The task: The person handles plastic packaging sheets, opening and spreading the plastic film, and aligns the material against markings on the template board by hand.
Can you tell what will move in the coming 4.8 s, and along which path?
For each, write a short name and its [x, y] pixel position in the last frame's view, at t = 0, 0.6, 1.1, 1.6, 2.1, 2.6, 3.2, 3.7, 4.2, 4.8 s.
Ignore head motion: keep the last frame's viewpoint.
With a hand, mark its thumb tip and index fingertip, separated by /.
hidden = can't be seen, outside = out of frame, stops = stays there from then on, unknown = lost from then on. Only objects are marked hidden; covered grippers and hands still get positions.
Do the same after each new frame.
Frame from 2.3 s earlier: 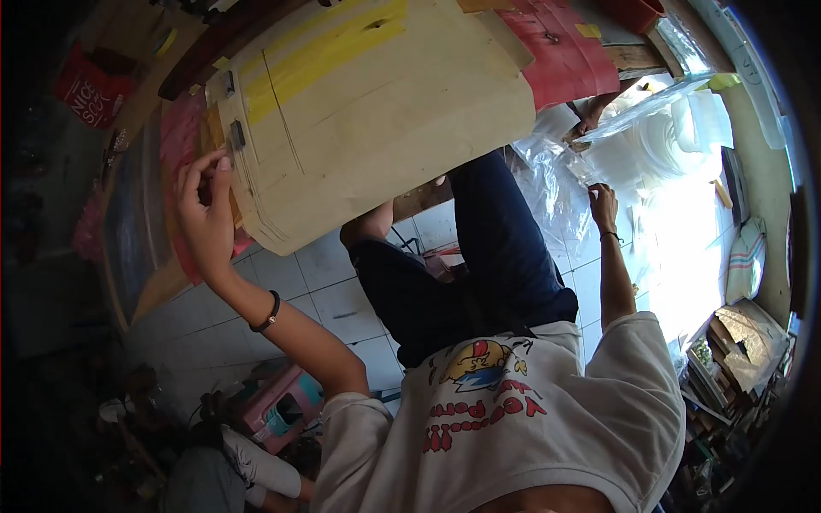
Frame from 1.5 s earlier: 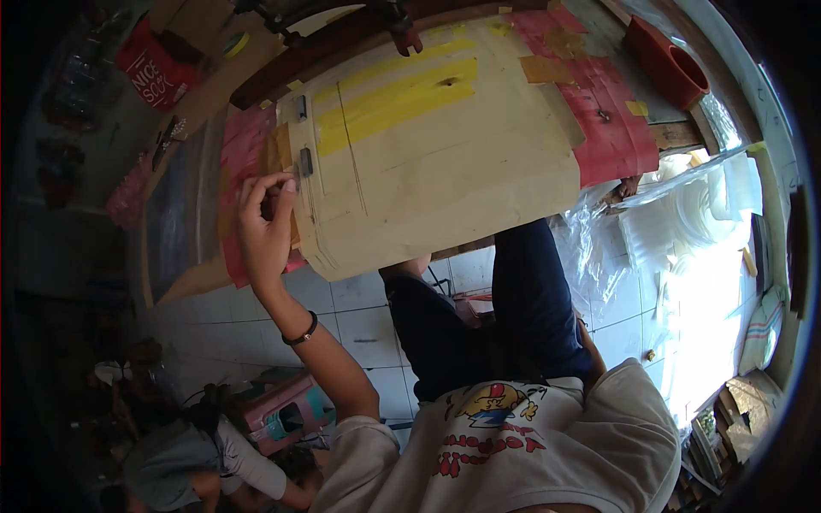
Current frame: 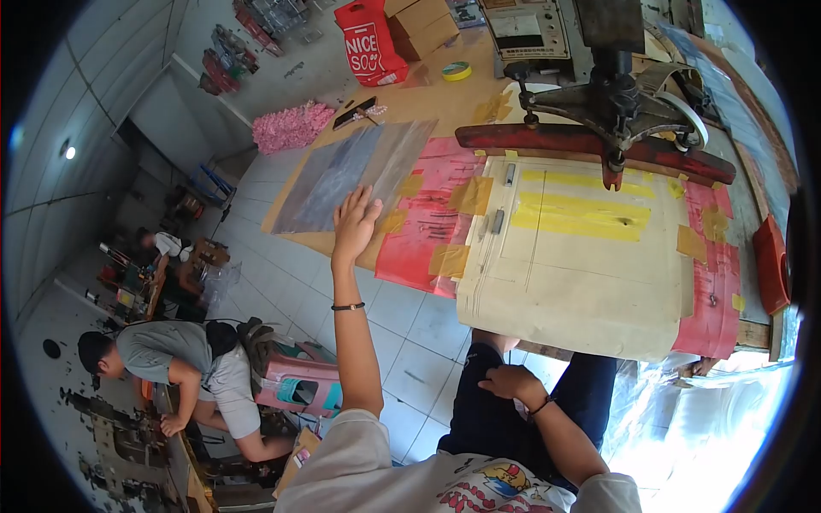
stack of clear plastic sheets: [344, 180] [350, 182] [345, 184] [345, 184] [337, 182] [344, 178] [340, 180] [324, 185] [324, 191] [319, 190]
left hand: [379, 203]/[369, 187] [382, 208]/[371, 187] [382, 212]/[376, 188] [379, 212]/[379, 193] [413, 177]/[384, 163] [416, 138]/[406, 134] [418, 139]/[408, 134] [396, 154]/[391, 141] [368, 155]/[358, 153] [360, 161]/[347, 157]

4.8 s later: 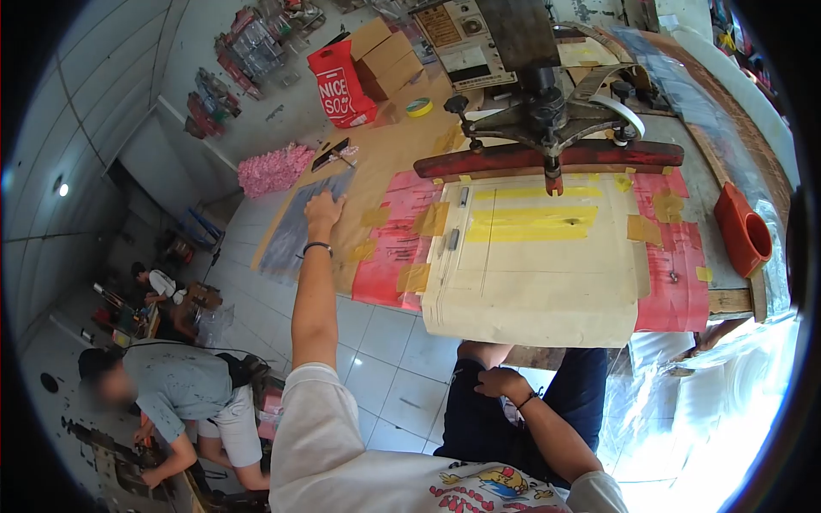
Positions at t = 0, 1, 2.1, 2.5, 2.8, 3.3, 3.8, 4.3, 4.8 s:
left hand: [336, 199]/[324, 196] [357, 185]/[350, 181] [363, 187]/[362, 184] [366, 185]/[367, 183] [369, 182]/[365, 181] [358, 208]/[350, 187] [313, 291]/[298, 260] [294, 278]/[300, 265] [287, 267]/[297, 263]
right hand: [474, 390]/[483, 384] [470, 393]/[481, 389] [466, 388]/[475, 380] [457, 393]/[464, 383] [453, 403]/[460, 394] [452, 395]/[460, 387] [444, 397]/[453, 386] [458, 388]/[471, 382] [452, 390]/[461, 381]

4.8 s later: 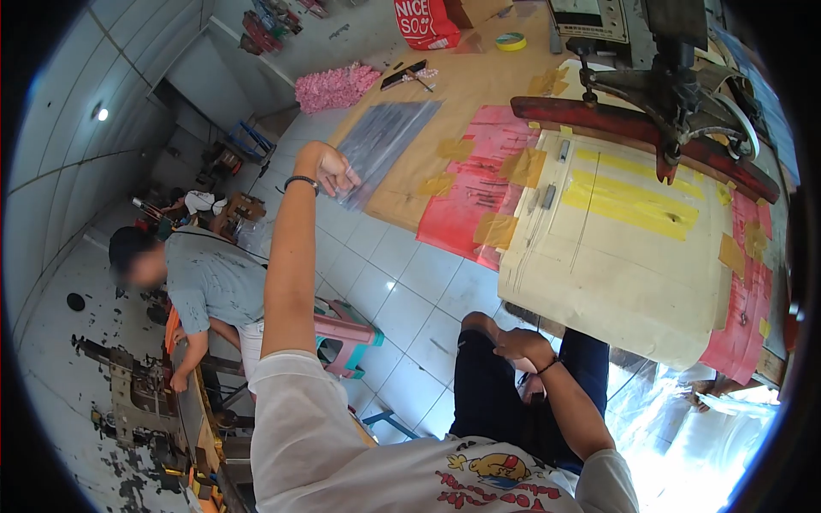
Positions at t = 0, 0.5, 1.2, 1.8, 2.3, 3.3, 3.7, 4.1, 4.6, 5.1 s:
stack of clear plastic sheets: [381, 147] [375, 148] [382, 140] [385, 137] [382, 136] [389, 136] [393, 136] [395, 134] [391, 138] [387, 133]
left hand: [343, 190]/[355, 186] [368, 177]/[357, 184] [375, 192]/[388, 166] [371, 170]/[379, 169] [370, 166]/[378, 174] [381, 188]/[378, 178] stops

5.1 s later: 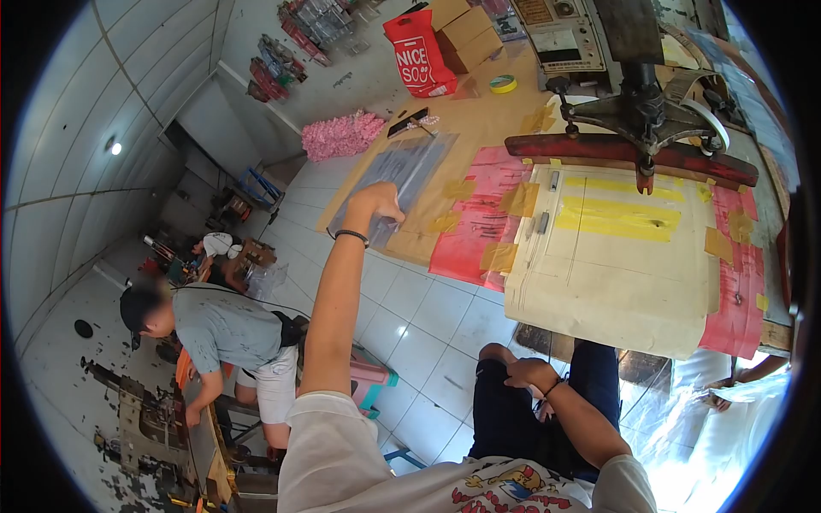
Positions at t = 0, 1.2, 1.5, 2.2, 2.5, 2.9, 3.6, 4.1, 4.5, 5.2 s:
clear plastic packaging sheet: hidden [397, 188] [391, 193] [331, 238] [350, 179] [368, 159] [223, 168] [396, 375] [414, 357] [563, 190]
stack of clear plastic sheets: [400, 177] [383, 193] stops
left hand: [396, 224]/[388, 216] [391, 217]/[392, 216] [374, 196]/[375, 199] [275, 194]/[276, 193] [307, 109]/[308, 108] [306, 106]/[308, 104] [158, 202]/[157, 203] [408, 384]/[410, 384] [406, 336]/[408, 332] outside
right hand: [504, 386]/[516, 380] [402, 265]/[402, 230] [401, 259]/[399, 226] [386, 251]/[397, 223] [393, 224]/[392, 207] [399, 227]/[393, 214] [401, 230]/[400, 209] [373, 246]/[375, 230] [433, 390]/[423, 327] [659, 231]/[665, 211]

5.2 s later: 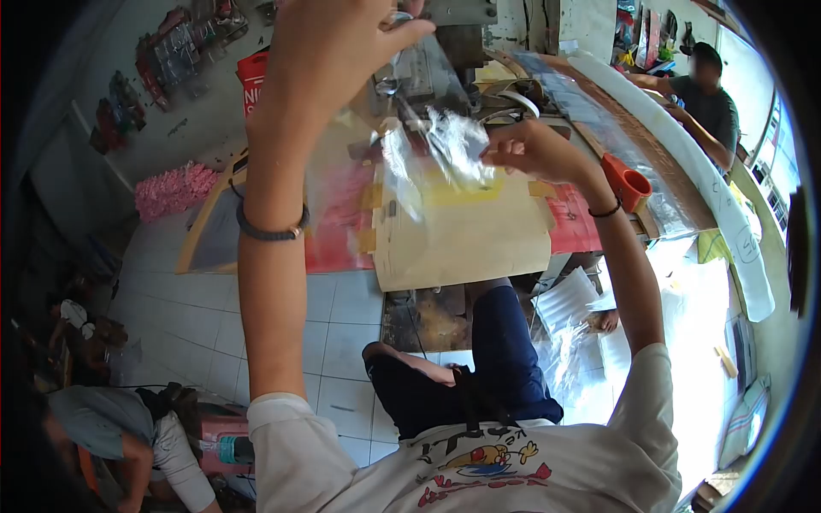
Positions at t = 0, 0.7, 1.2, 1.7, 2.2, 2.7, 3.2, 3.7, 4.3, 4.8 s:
clear plastic packaging sheet: [423, 141] [477, 224] [470, 223] [469, 221] [464, 222] [464, 225] [463, 223] stops
left hand: [415, 27]/[398, 12] [466, 232]/[441, 200] [442, 210]/[418, 180] [437, 211]/[408, 184] [424, 190]/[408, 178] [415, 185]/[411, 178] [422, 197]/[406, 170] [421, 197]/[399, 167] [414, 190]/[401, 167] [409, 186]/[405, 166]
right hand: [487, 166]/[489, 157] [546, 188]/[544, 183] [537, 176]/[536, 172] [528, 182]/[520, 164] [519, 179]/[517, 163] [522, 175]/[521, 168] [510, 180]/[504, 162] unknown

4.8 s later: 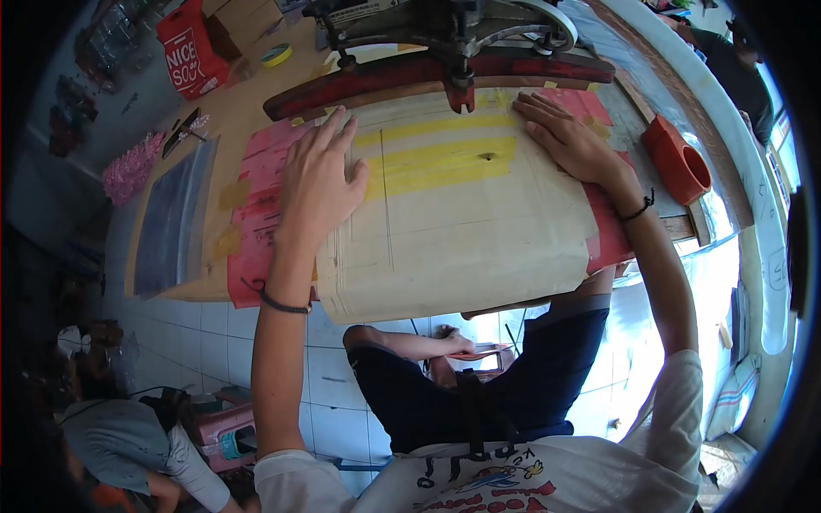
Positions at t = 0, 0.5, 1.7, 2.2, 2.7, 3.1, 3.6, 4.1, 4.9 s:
left hand: [363, 159]/[354, 125] [371, 167]/[370, 150] [376, 227]/[367, 182] [339, 204]/[332, 177] [360, 213]/[355, 181] [365, 205]/[350, 181] [364, 206]/[348, 184] [365, 208]/[347, 195] [353, 214]/[338, 180]
right hand: [533, 125]/[521, 102] [537, 135]/[529, 109] [545, 147]/[537, 139] [547, 141]/[540, 133] [538, 159]/[524, 134] [536, 161]/[520, 135] [538, 160]/[526, 136] [539, 160]/[530, 143] [546, 151]/[534, 128]

